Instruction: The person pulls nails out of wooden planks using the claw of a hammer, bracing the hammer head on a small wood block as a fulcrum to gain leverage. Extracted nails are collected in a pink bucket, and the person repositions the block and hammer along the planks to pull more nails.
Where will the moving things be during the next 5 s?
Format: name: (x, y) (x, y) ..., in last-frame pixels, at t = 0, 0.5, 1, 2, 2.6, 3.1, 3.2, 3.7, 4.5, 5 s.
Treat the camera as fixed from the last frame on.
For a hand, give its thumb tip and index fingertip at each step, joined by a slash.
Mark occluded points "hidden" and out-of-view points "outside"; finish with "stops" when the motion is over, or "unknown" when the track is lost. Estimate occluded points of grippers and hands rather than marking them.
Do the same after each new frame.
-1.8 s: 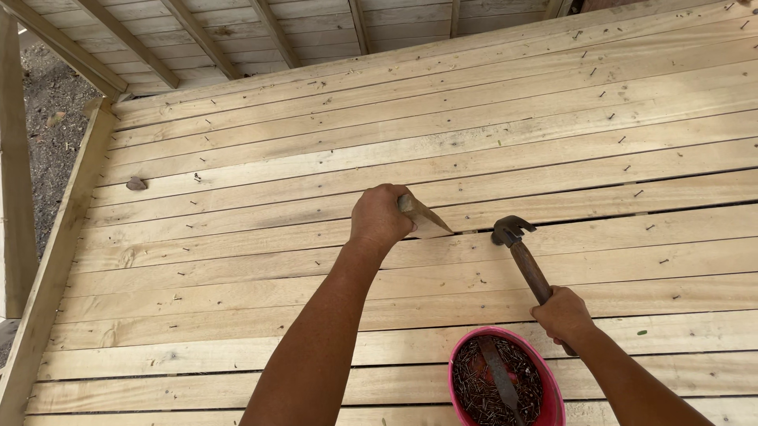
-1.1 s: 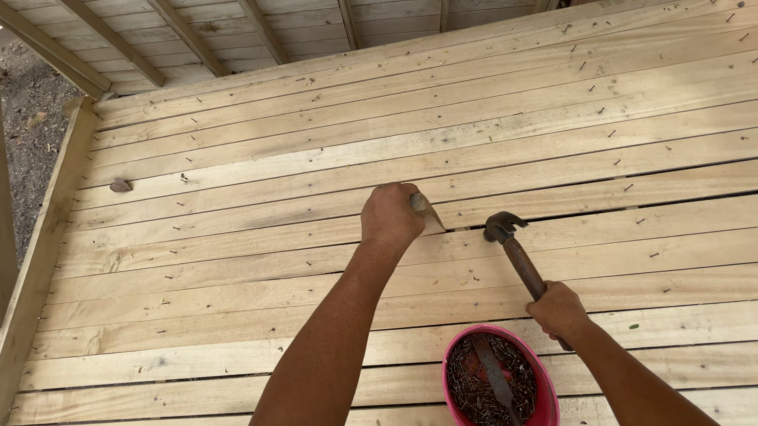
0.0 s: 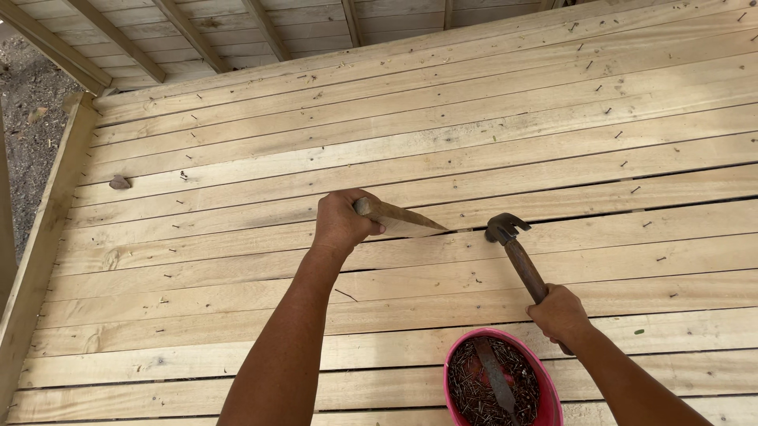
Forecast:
claw hammer with wooden handle: (522, 264) (525, 260) (525, 261) (522, 266) (523, 267) (510, 256) (502, 239) (515, 239) (511, 266) (506, 249)
tapered wood block: (399, 219) (426, 211) (416, 214) (430, 230) (424, 228) (426, 229) (424, 225) (444, 225) (454, 222) (456, 217)
left hand: (388, 230)/(380, 205) (414, 217)/(417, 196) (401, 227)/(400, 200) (413, 236)/(406, 195) (410, 236)/(410, 196) (402, 224)/(410, 196) (399, 224)/(404, 188) (430, 225)/(437, 207) (441, 226)/(446, 206) (441, 221)/(447, 202)
right hand: (530, 308)/(537, 304) (529, 303)/(539, 302) (532, 302)/(540, 300) (531, 309)/(538, 305) (530, 310)/(538, 306) (511, 299)/(526, 296) (501, 286)/(516, 284) (505, 286)/(520, 288) (512, 307)/(518, 296) (504, 291)/(512, 286)

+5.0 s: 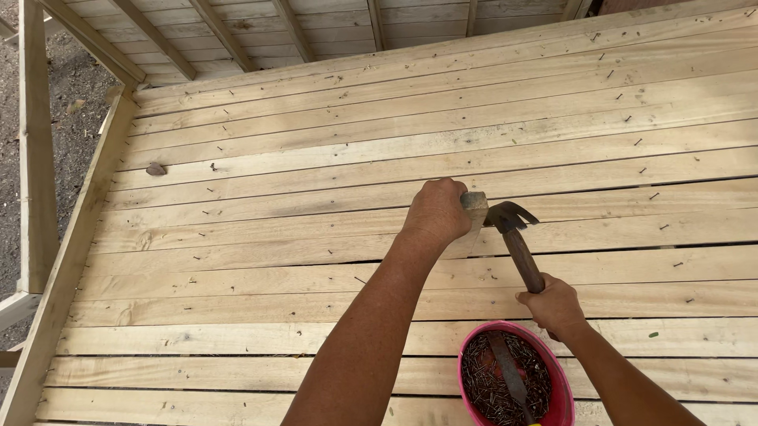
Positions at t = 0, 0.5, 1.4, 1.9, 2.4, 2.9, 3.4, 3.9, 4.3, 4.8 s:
claw hammer with wooden handle: (520, 253) (523, 248) (518, 267) (534, 278) (537, 283) (535, 278) (551, 248) (553, 281) (553, 299) (526, 296)
tapered wood block: (473, 217) (476, 214) (473, 224) (467, 228) (464, 246) (471, 259) (482, 252) (478, 262) (475, 265) (457, 259)
left hand: (458, 220)/(465, 202) (464, 213)/(469, 193) (457, 221)/(466, 202) (461, 230)/(463, 194) (455, 251)/(458, 213) (453, 269)/(462, 250) (464, 263)/(474, 238) (471, 272)/(470, 245) (474, 275)/(467, 230) (467, 274)/(457, 217)
right hand: (516, 294)/(524, 290) (524, 291)/(533, 284) (530, 299)/(533, 289) (539, 321)/(543, 313) (542, 327)/(548, 321) (540, 324)/(552, 316) (544, 310)/(560, 285) (549, 342)/(563, 313) (544, 358)/(550, 319) (539, 357)/(546, 335)

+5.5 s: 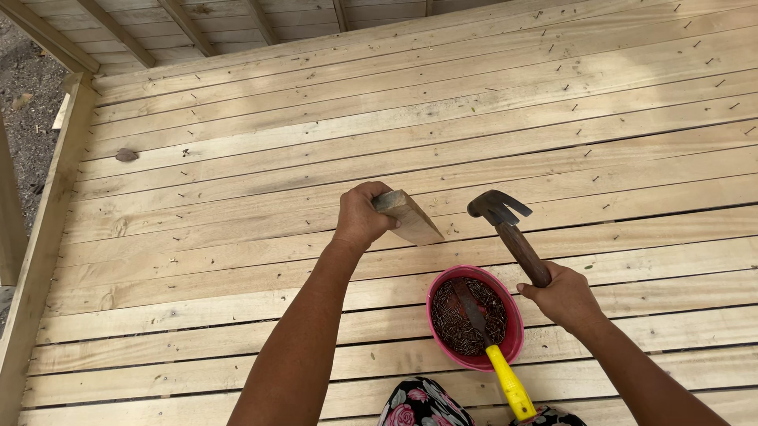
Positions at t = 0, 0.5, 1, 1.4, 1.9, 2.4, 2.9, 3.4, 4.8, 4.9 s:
claw hammer with wooden handle: (518, 245) (502, 247) (503, 252) (503, 254) (504, 256) (510, 250) (509, 258) stops
tapered wood block: (410, 218) (433, 215) (444, 218) (398, 220) (387, 222) (404, 223) (403, 224) (416, 228) (391, 228) (400, 226)
left hand: (406, 225)/(401, 198) (429, 226)/(427, 194) (427, 232)/(425, 212) (370, 236)/(365, 202) (371, 224)/(358, 201) (376, 221)/(375, 202) (373, 224)/(369, 196) (387, 232)/(386, 225) (353, 228)/(360, 211) (369, 220)/(377, 209)

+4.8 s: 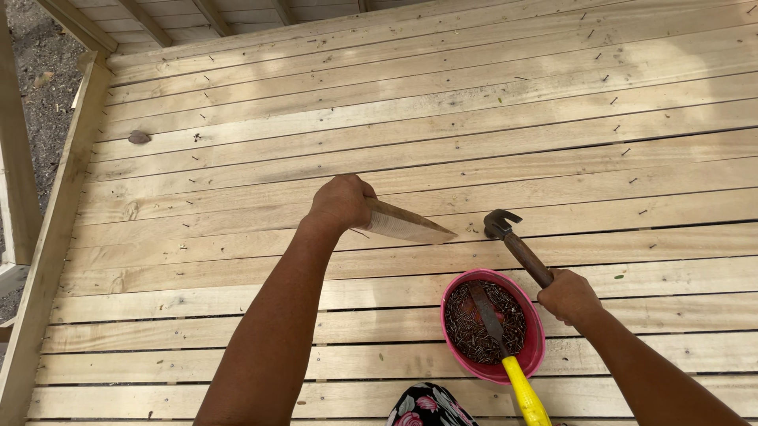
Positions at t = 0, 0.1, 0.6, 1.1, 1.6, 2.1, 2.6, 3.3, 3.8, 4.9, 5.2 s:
claw hammer with wooden handle: (525, 256) (524, 256) (522, 256) (523, 245) (514, 246) (515, 249) (512, 252) (505, 240) (498, 229) (420, 261) (424, 261)
tapered wood block: (405, 224) (416, 222) (400, 224) (415, 221) (417, 219) (421, 219) (422, 218) (439, 221) (423, 222) (296, 244) (300, 252)
left hand: (366, 222)/(374, 205) (383, 214)/(392, 203) (362, 227)/(372, 207) (379, 218)/(386, 201) (387, 216)/(383, 196) (394, 207)/(391, 189) (398, 199)/(393, 185) (416, 189)/(414, 186) (392, 214)/(388, 191) (270, 230)/(264, 218) (275, 242)/(269, 231)
right hand: (546, 295)/(543, 280) (543, 297)/(542, 283) (539, 298)/(538, 284) (521, 276)/(528, 271) (523, 288)/(528, 280) (530, 285)/(532, 273) (526, 291)/(523, 277) (535, 272)/(527, 268) (507, 266)/(514, 263) (413, 300)/(426, 297) (424, 301)/(435, 294)

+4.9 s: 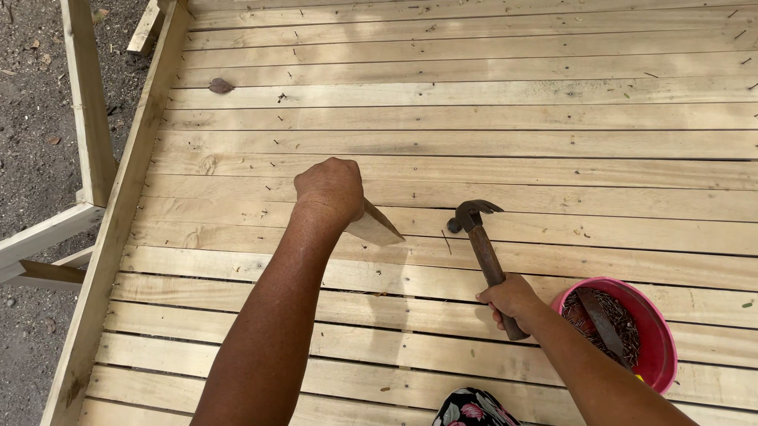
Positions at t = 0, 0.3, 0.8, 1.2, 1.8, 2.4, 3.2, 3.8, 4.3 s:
claw hammer with wooden handle: (487, 258) (488, 258) (490, 257) (484, 256) (477, 269) (475, 272) (433, 225) (423, 211) (436, 201)
tapered wood block: (374, 224) (380, 232) (387, 244) (407, 247) (402, 247) (390, 249) (381, 229) (378, 224) (373, 227)
left hand: (351, 206)/(344, 192) (356, 219)/(350, 206) (357, 237)/(353, 229) (381, 246)/(378, 228) (376, 249)/(384, 238) (357, 251)/(374, 233) (385, 238)/(361, 187) (378, 233)/(350, 177) (368, 233)/(363, 202)
right hand: (475, 296)/(488, 295) (484, 299)/(494, 294) (497, 296)/(503, 287) (483, 295)/(492, 290) (477, 311)/(486, 305) (478, 313)/(488, 304) (447, 282)/(454, 255) (439, 275)/(440, 242) (450, 261)/(458, 241)

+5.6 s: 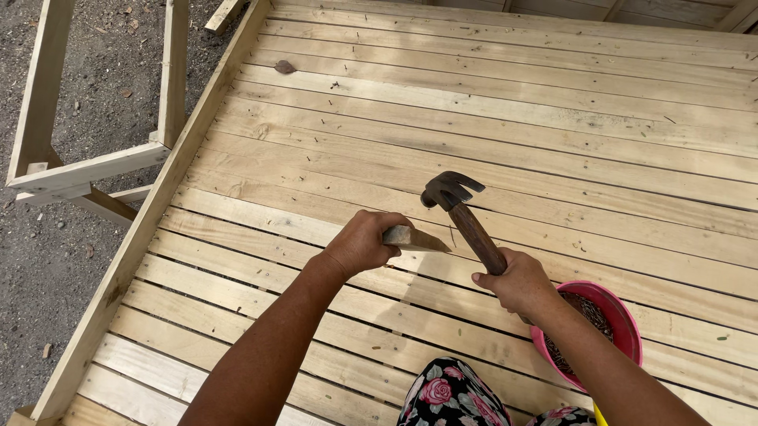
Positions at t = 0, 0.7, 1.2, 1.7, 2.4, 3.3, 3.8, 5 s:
claw hammer with wooden handle: (473, 232) (474, 227) (474, 212) (473, 223) (476, 222) (540, 262) (531, 280) (608, 153)
tapered wood block: (413, 239) (427, 231) (426, 216) (428, 222) (424, 225) (418, 226) stops
left hand: (397, 255)/(410, 231) (405, 235)/(421, 216) (423, 224)/(411, 157) (423, 228)/(408, 152) (419, 237)/(401, 160) (401, 232)/(408, 206) (402, 230)/(407, 202) (395, 237)/(401, 211)
right hand: (472, 278)/(488, 275) (473, 274)/(487, 265) (479, 263)/(489, 241) (478, 264)/(488, 249) (484, 271)/(494, 254) (487, 275)/(497, 284) (479, 293)/(485, 300) (542, 177)/(546, 182)

